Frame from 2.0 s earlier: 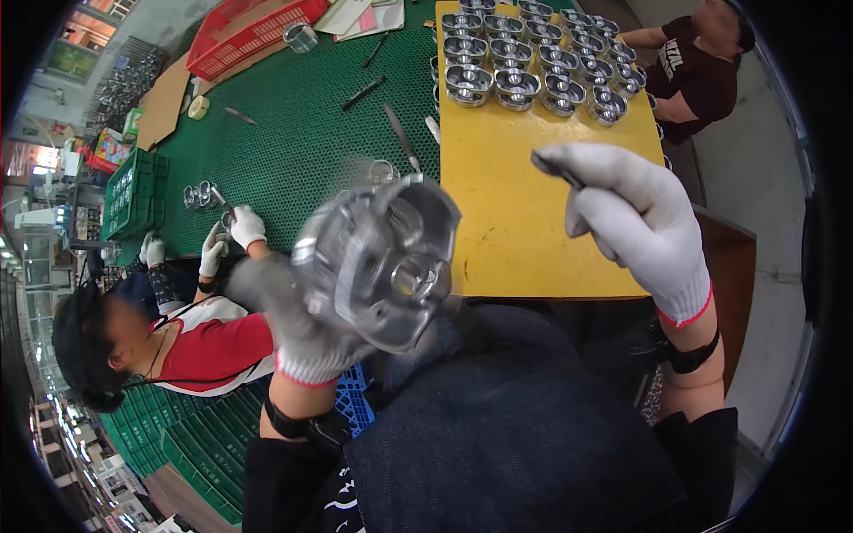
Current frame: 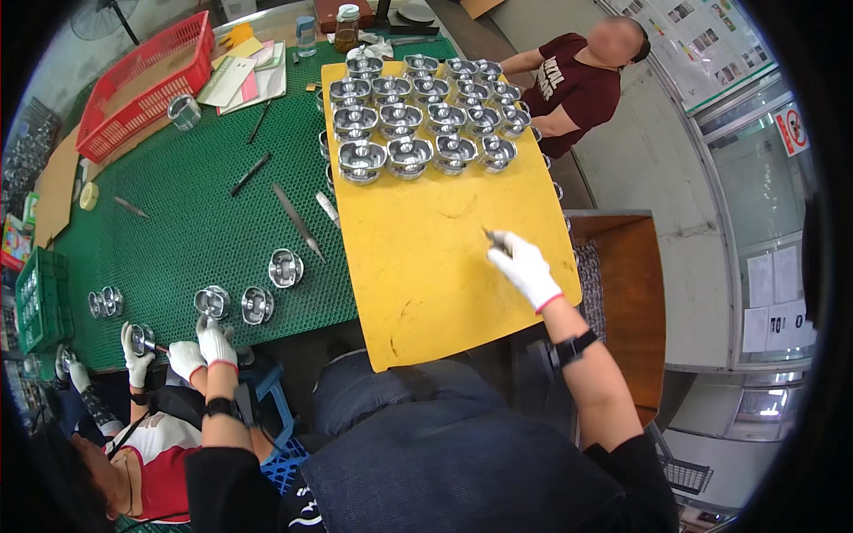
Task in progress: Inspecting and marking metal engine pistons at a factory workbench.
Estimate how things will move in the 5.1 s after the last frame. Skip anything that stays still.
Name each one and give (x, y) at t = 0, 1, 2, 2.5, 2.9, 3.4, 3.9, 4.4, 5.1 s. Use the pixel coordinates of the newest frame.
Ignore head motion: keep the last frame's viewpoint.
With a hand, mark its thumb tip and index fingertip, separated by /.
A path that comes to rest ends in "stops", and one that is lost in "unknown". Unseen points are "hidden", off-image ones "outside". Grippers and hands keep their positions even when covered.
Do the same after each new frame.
silver metal piston: (497, 153) (422, 327) (335, 399) (411, 388) (381, 391) (291, 345) (241, 314) stops
silver metal piston: (454, 153) (454, 153) (454, 153) (454, 153) (454, 153) (454, 153) (454, 153) (442, 180) (446, 390)
small dark deburring tool: (494, 240) (487, 356) (458, 301) (459, 300) (460, 299) (460, 299) (456, 252) (452, 171) (447, 346)
left hand: (213, 317)/(208, 311) (438, 370)/(387, 266) outside/(283, 363) (467, 455)/(343, 328) (439, 424)/(322, 356) (269, 343)/(271, 334) (250, 323)/(252, 320) (291, 389)/(265, 366) (474, 451)/(361, 312)
right hand: (491, 253)/(493, 236) (497, 354)/(476, 334) (486, 330)/(445, 310) (474, 336)/(440, 331) (439, 363)/(405, 353) (473, 307)/(464, 295) (465, 262)/(458, 247) (455, 193)/(456, 182) (513, 318)/(472, 317)

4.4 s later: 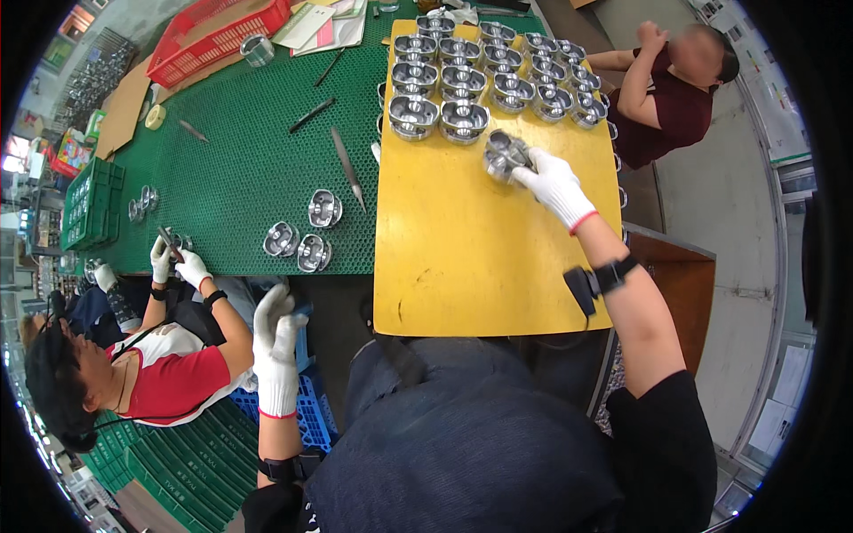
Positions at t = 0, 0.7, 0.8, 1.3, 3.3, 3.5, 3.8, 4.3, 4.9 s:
silver metal piston: (505, 157) (371, 351) (364, 367) (268, 393) (248, 227) stops
silver metal piston: (464, 121) (464, 121) (464, 121) (464, 121) (473, 123) (464, 128) (362, 297) (369, 354) (284, 353)
small dark deburring tool: (521, 153) (421, 320) (423, 310) (432, 271) (498, 132) (479, 133) (445, 291) hidden hidden
left hand: (291, 316)/(279, 288) (392, 439)/(341, 254) (391, 438)/(340, 285) (131, 437)/(162, 303) (263, 276)/(256, 260) (268, 309)/(261, 285) (407, 363)/(331, 242) (382, 434)/(340, 266) (292, 425)/(197, 278)
right hand: (518, 176)/(523, 166) (506, 319)/(457, 299) (466, 334)/(427, 312) (478, 304)/(428, 261) (494, 142)/(497, 121) (482, 152)/(486, 135) (428, 335)/(412, 318) (466, 327)/(425, 307) (421, 318)/(375, 286)

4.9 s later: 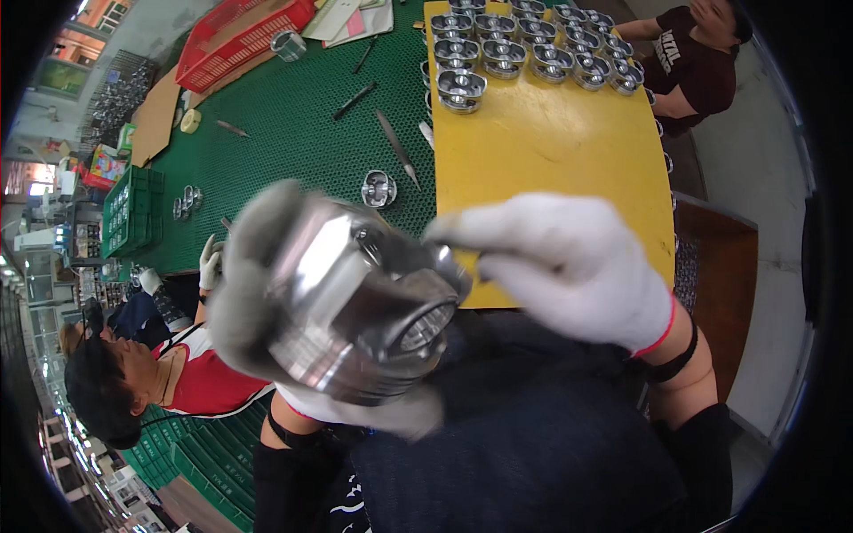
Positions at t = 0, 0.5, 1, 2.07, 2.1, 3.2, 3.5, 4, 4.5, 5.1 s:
silver metal piston: (367, 300) (422, 265) (404, 260) (214, 240) stops
silver metal piston: (461, 89) (461, 89) (461, 89) (459, 92) (459, 91) (445, 316) (334, 316) (418, 291) (412, 303) (298, 198)
small dark deburring tool: hidden hidden hidden (474, 96) (474, 94) hidden hidden hidden hidden (565, 286)
left hand: (377, 382)/(267, 221) (460, 374)/(374, 182) (456, 339)/(366, 196) (306, 283)/(301, 264) (307, 287)/(301, 267) (464, 391)/(393, 229) (371, 391)/(283, 234) (441, 370)/(371, 205) (444, 359)/(366, 246) (293, 205)/(299, 198)
right hand: (504, 262)/(457, 229) (531, 244)/(496, 230) (470, 274)/(444, 255) (480, 111)/(478, 98) (480, 112)/(480, 99) (533, 290)/(503, 269) (498, 274)/(448, 248) (512, 261)/(488, 252) (478, 296)/(448, 275) (572, 301)/(566, 280)

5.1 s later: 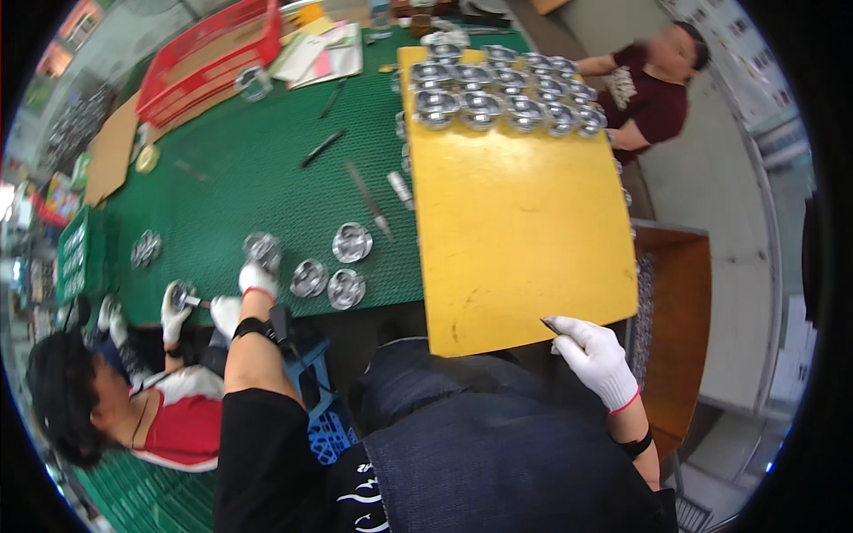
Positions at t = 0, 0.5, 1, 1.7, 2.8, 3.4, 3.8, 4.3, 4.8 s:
silver metal piston: (263, 251) (265, 270) (265, 270) (265, 270) (265, 270) (265, 270) (265, 270) (265, 270) hidden
silver metal piston: (561, 119) (561, 119) (552, 122) (540, 268) (464, 434) (345, 422) (432, 429) (386, 413) (301, 321)
silver metal piston: (590, 120) (590, 120) (584, 120) (559, 290) (507, 252) stops
small dark deburring tool: (552, 326) (592, 163) (562, 119) (582, 261) hidden (587, 281) (517, 309) (449, 332) (513, 329)
left hand: (256, 257)/(262, 250) (272, 320)/(262, 308) (350, 450)/(330, 437) (532, 325)/(499, 223) (488, 491)/(412, 348) outside/(308, 358) (478, 487)/(351, 339) (459, 446)/(339, 347) (280, 325)/(287, 318)
right hand: (560, 339)/(552, 321) (590, 176)/(585, 159) (561, 133)/(563, 124) (559, 279)/(538, 256) (531, 363)/(501, 359) (601, 312)/(562, 278) (519, 356)/(482, 354) (478, 343)/(446, 325) (527, 340)/(516, 327)

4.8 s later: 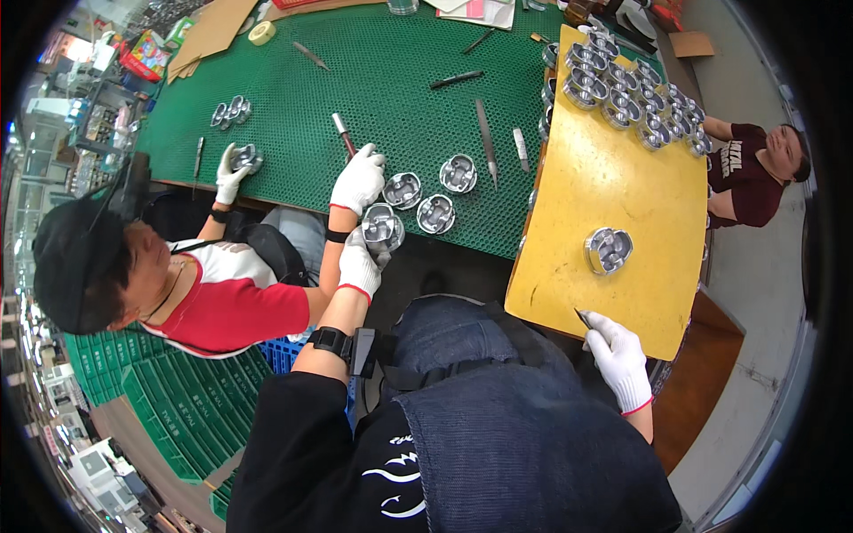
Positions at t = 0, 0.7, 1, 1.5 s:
silver metal piston: (381, 231) (379, 155) (410, 154) (410, 154)
silver metal piston: (608, 249) (608, 249) (601, 247) (624, 301)
small dark deburring tool: (585, 320) (610, 289) (609, 255) (635, 277)
left hand: (358, 226)/(368, 222) (367, 157)/(357, 147) (469, 218)/(458, 181) (638, 360)/(577, 216)
right hand: (594, 336)/(587, 320) (597, 301)/(610, 279) (604, 272)/(604, 265) (673, 311)/(657, 280)

